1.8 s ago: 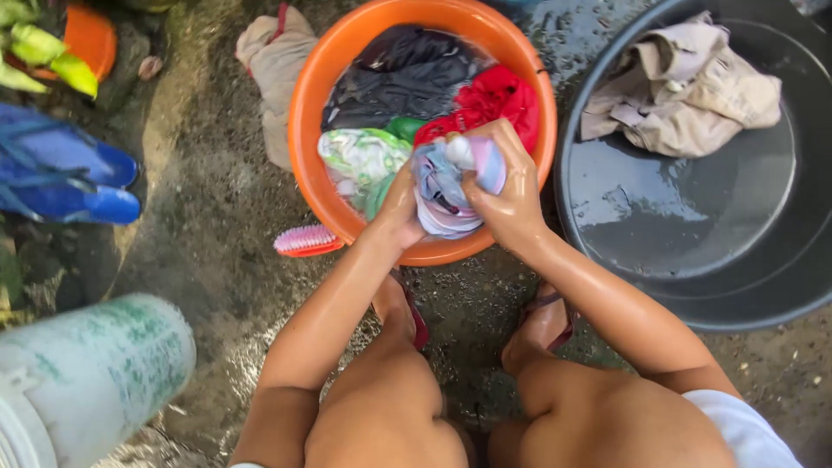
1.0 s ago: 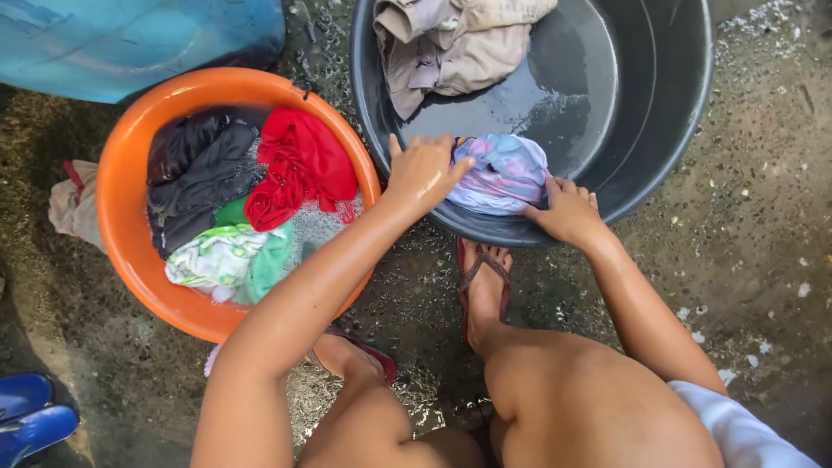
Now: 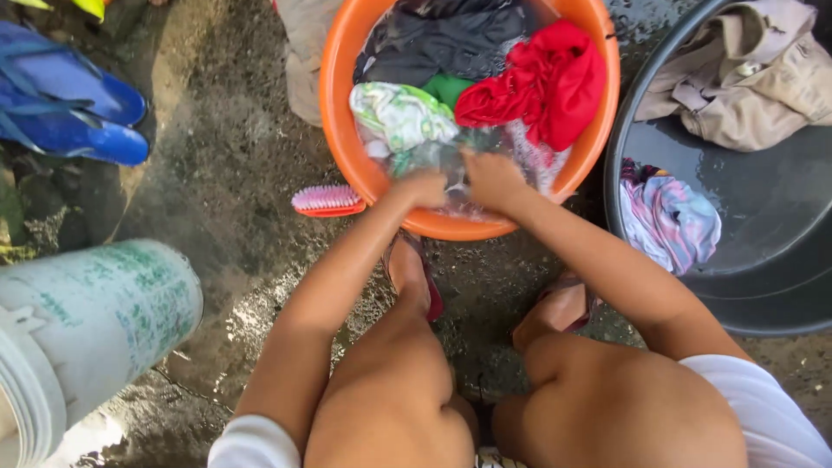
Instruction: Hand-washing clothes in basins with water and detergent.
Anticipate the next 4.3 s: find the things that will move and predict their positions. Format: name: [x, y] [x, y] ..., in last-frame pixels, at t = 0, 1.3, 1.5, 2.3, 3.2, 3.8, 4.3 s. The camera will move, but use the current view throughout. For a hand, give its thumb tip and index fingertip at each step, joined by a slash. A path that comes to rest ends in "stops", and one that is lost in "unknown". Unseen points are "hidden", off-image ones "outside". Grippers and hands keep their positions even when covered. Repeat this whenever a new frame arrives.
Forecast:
mint green cloth with white stars: [435, 161] [457, 169] [463, 148] [575, 111] [495, 155] [479, 157] [459, 251]
left hand: [446, 202]/[443, 187] [430, 171]/[434, 158] [422, 162]/[421, 135] [535, 96]/[552, 95] [511, 150]/[497, 100] [444, 117]/[470, 108] [507, 191]/[517, 197]
right hand: [463, 191]/[462, 159] [484, 178]/[478, 147] [511, 155]/[507, 134] [498, 156]/[507, 121] [532, 99]/[469, 119] [475, 162]/[483, 139] [448, 270]/[435, 240]

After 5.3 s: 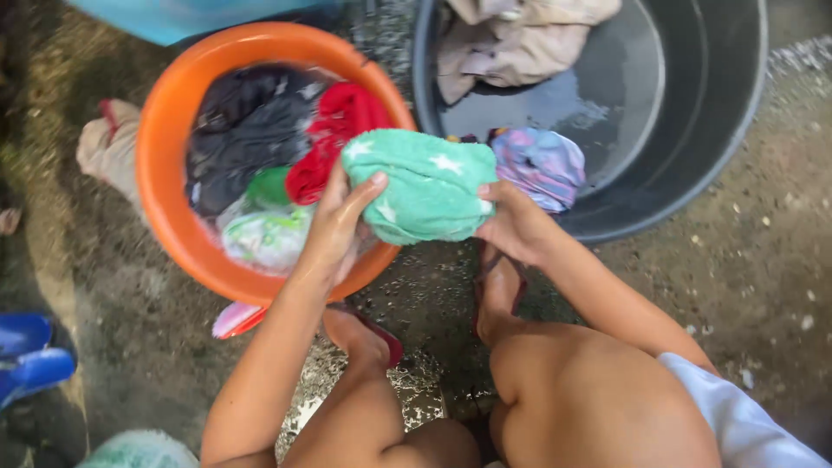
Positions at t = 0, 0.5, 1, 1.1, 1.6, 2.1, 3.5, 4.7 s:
mint green cloth with white stars: [421, 186] [600, 190] [656, 140] [645, 146] [620, 150] stops
white and lime patterned cloth: [265, 238] [265, 238] [265, 238] [265, 238] [265, 238] [304, 226] [387, 208] [360, 227]
left hand: [382, 178]/[376, 145] [595, 208]/[583, 188] [621, 222]/[614, 180] [615, 223]/[609, 190] [443, 235]/[437, 183] [324, 252]/[311, 227] [327, 249]/[331, 234] [305, 274]/[311, 257]
right hand: [481, 189]/[454, 164] [649, 167]/[626, 159] [646, 177]/[684, 140] [642, 179]/[675, 143] [519, 152]/[528, 92] [341, 243]/[312, 207] [383, 239]/[372, 216] [375, 208]/[361, 187]

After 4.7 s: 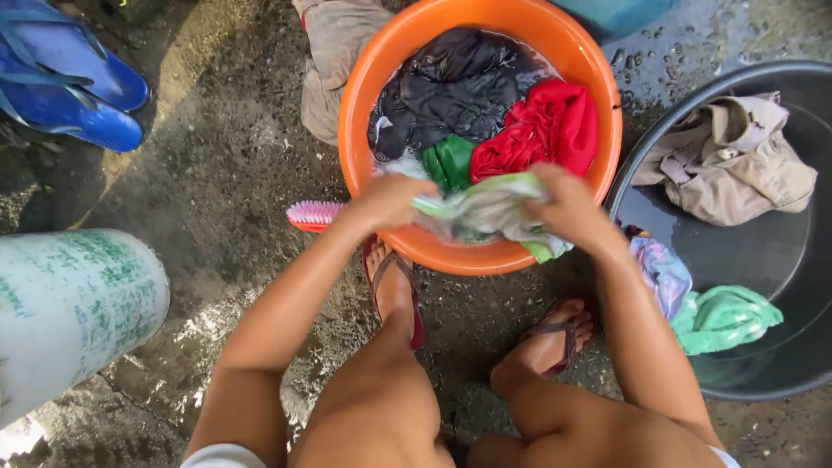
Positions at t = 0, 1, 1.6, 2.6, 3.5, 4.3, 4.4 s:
white and lime patterned cloth: [487, 208] [526, 147] [506, 169] [493, 217] [514, 184] [801, 336] [825, 356]
left hand: [417, 210]/[430, 200] [381, 156]/[424, 129] [537, 175]/[515, 126] [506, 221]/[489, 222] [512, 175]/[502, 146] [768, 328]/[774, 303] [783, 354]/[784, 324]
right hand: [530, 205]/[528, 180] [592, 156]/[548, 123] [549, 131]/[507, 130] [441, 278]/[431, 266] [584, 214]/[569, 169] outside outside

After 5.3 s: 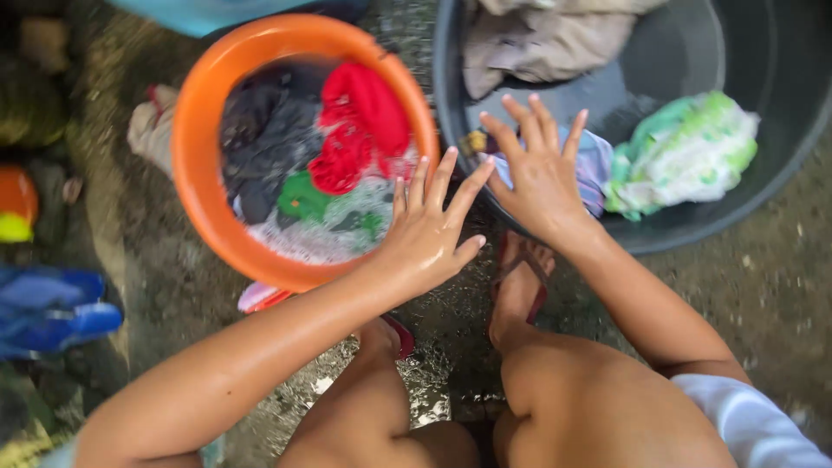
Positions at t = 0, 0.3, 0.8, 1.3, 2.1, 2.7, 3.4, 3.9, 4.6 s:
dark green cloth: [306, 198] [306, 198] [334, 207] [280, 242] [354, 193] [359, 184] [337, 208] [363, 199] [339, 208]
left hand: [478, 244]/[487, 165] [368, 213]/[327, 164] [330, 219]/[306, 190] [154, 258]/[140, 281] [311, 199]/[304, 195] [348, 224]/[344, 201] [306, 219]/[297, 208] [345, 225]/[340, 217] [316, 221]/[298, 206]
right hand: [495, 172]/[488, 119] [388, 202]/[357, 158] [378, 219]/[360, 193] [388, 190]/[362, 182] [353, 186]/[344, 166] [400, 199]/[387, 181] [369, 216]/[360, 195] [386, 211]/[374, 188] [361, 203]/[347, 169]

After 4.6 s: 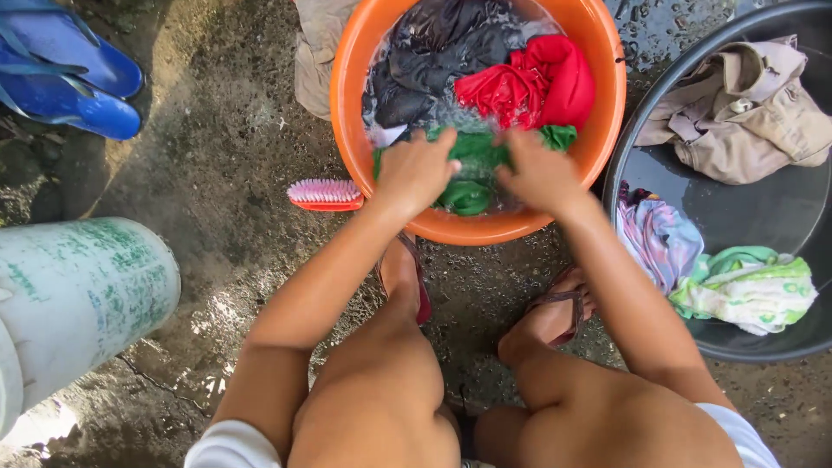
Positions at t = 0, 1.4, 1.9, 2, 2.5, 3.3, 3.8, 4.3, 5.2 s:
dark green cloth: [473, 164] [477, 112] [514, 125] [509, 136] [531, 76] [506, 172] [551, 147] [651, 252] [772, 250]
left hand: [455, 163]/[445, 140] [425, 93]/[435, 67] [459, 97]/[489, 88] [481, 96]/[513, 103] outside/[559, 3] [576, 145]/[555, 158] [553, 80]/[568, 110] [729, 233]/[699, 226] [682, 328]/[714, 299]
right hand: [503, 172]/[508, 135] [521, 176]/[515, 123] [528, 132]/[531, 118] [515, 153]/[516, 145] [533, 106]/[541, 57] [504, 264]/[472, 236] [574, 187]/[639, 119] [735, 293]/[721, 256] [767, 294]/outside

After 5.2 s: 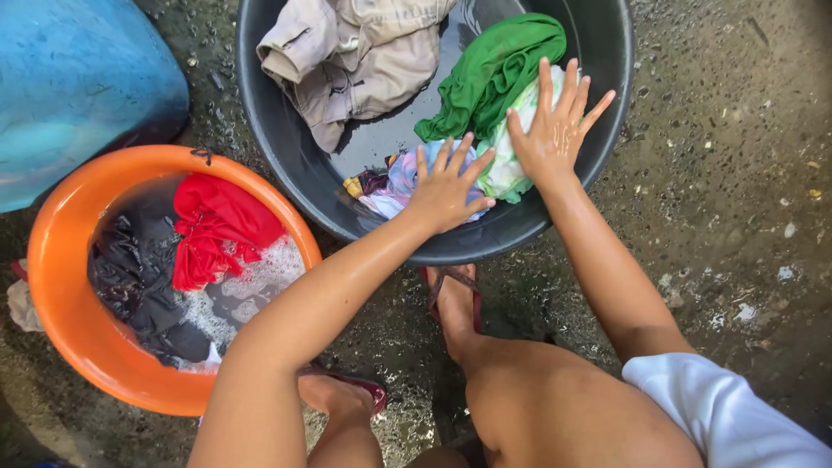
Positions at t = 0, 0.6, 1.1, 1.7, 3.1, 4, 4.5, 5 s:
red garment: [221, 229] [221, 229] [228, 215] [135, 341] [126, 372] [100, 341] [168, 287] [255, 260]
left hand: [493, 205]/[490, 157] [309, 264]/[265, 216] [251, 292]/[234, 265] [92, 420]/[68, 410] [49, 433]/[25, 437] outside [91, 315]/[98, 287] [260, 305]/[258, 298]
right hand: [508, 116]/[548, 62] [382, 145]/[368, 92] [276, 255]/[223, 239] [184, 245]/[165, 244] [135, 289]/[157, 259] [214, 145]/[207, 151] [201, 248]/[205, 224] [279, 257]/[263, 247]

